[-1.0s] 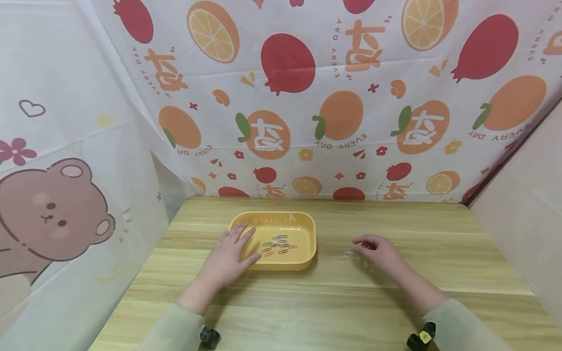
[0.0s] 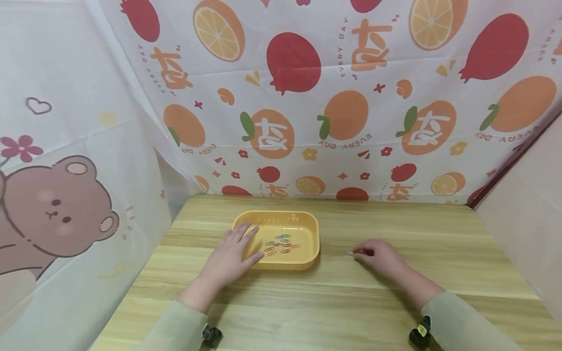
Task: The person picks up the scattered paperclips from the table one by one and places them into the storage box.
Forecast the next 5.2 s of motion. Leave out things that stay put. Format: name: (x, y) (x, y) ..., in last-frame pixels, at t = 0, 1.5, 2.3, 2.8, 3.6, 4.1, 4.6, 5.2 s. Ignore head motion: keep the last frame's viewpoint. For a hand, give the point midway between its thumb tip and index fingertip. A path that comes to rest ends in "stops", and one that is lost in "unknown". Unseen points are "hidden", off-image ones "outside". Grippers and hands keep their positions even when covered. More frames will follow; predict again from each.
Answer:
pale paperclip: (350, 253) (351, 253) (351, 246) (348, 233) (319, 223) (293, 221) (277, 238) (275, 246)
right hand: (339, 255) (340, 255) (340, 249) (334, 235) (304, 225) (279, 223) (264, 241) (264, 257)

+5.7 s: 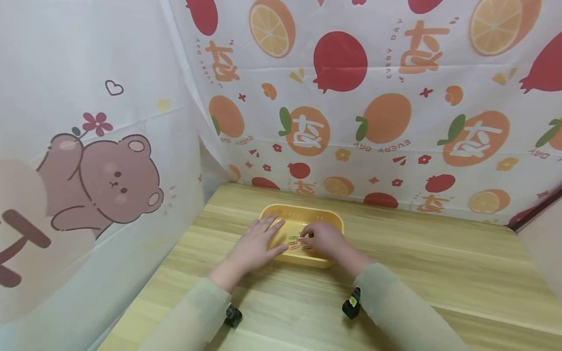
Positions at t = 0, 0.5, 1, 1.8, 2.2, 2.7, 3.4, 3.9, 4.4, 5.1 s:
right hand: (286, 241) (307, 226) (356, 241) (360, 258) (359, 259) (359, 261) (361, 262) stops

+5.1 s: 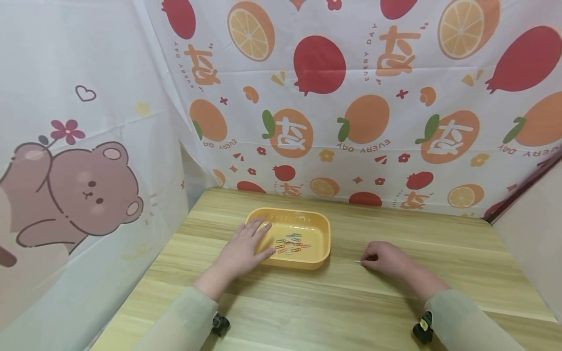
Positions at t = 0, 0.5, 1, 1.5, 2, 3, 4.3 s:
white paperclip: (360, 262) (359, 260) (360, 253) (355, 240) (325, 227) (300, 235) hidden
right hand: (347, 265) (347, 263) (349, 255) (341, 242) (311, 229) (287, 238) (287, 227)

